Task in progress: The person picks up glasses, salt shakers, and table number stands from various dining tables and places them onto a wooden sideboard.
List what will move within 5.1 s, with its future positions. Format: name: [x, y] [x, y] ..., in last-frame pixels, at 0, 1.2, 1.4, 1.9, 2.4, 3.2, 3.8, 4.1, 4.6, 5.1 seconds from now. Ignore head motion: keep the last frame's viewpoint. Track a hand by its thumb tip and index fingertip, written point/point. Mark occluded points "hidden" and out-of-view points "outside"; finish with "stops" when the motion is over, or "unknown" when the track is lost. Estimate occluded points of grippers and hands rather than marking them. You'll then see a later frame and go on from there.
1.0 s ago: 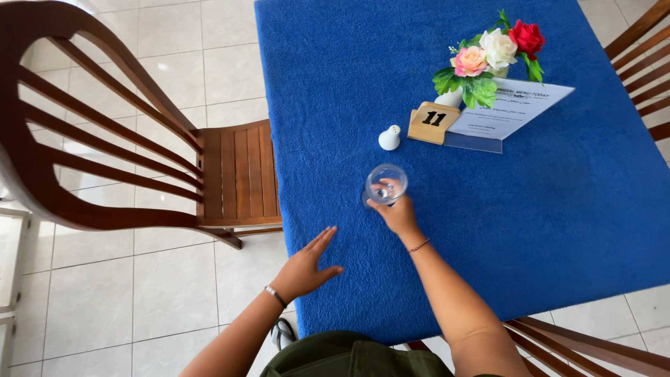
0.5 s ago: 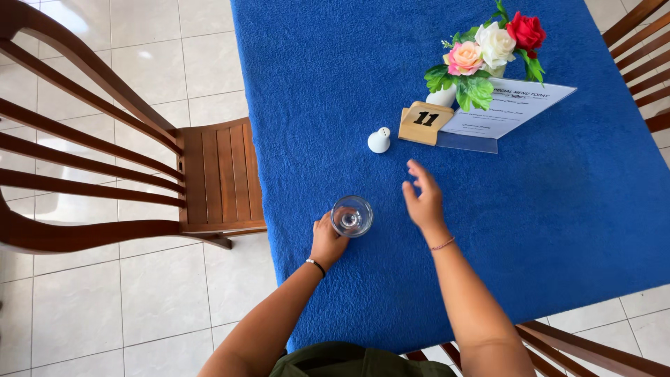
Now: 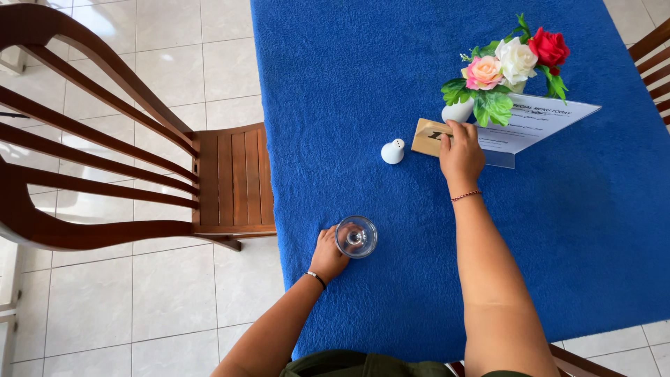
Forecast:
clear stemmed glass: [356, 237] [325, 259] [339, 293] outside outside outside [467, 305] [525, 242] [552, 132] [613, 60]
wooden number 11 stand: [433, 138] [412, 256] [440, 365] outside outside outside outside outside outside outside
left hand: [354, 245]/[355, 229] [331, 279]/[333, 263] [338, 315]/[346, 299] outside outside outside [459, 328]/[464, 315] [515, 269]/[519, 255] [564, 162]/[561, 147] [631, 87]/[615, 77]
right hand: [442, 137]/[449, 122] [434, 265]/[434, 254] outside/[473, 365] outside outside outside outside outside outside outside

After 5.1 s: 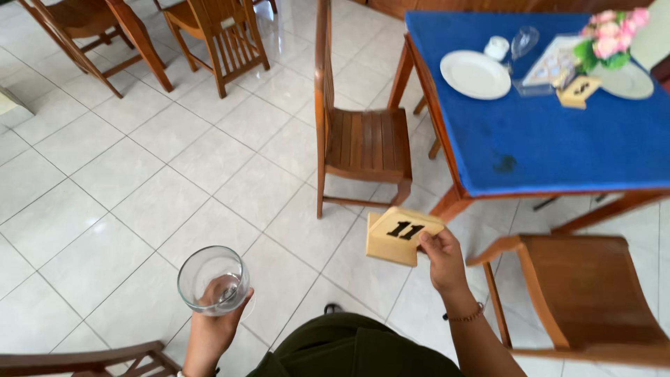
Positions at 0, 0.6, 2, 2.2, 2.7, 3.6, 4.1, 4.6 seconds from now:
clear stemmed glass: [216, 282] [144, 181] outside outside outside outside outside outside
wooden number 11 stand: [402, 236] [275, 127] outside outside outside outside outside outside
left hand: [249, 291]/[235, 282] [176, 185]/[164, 184] outside outside outside outside outside outside
right hand: [424, 233]/[417, 225] [294, 118]/[289, 118] outside outside outside outside outside outside

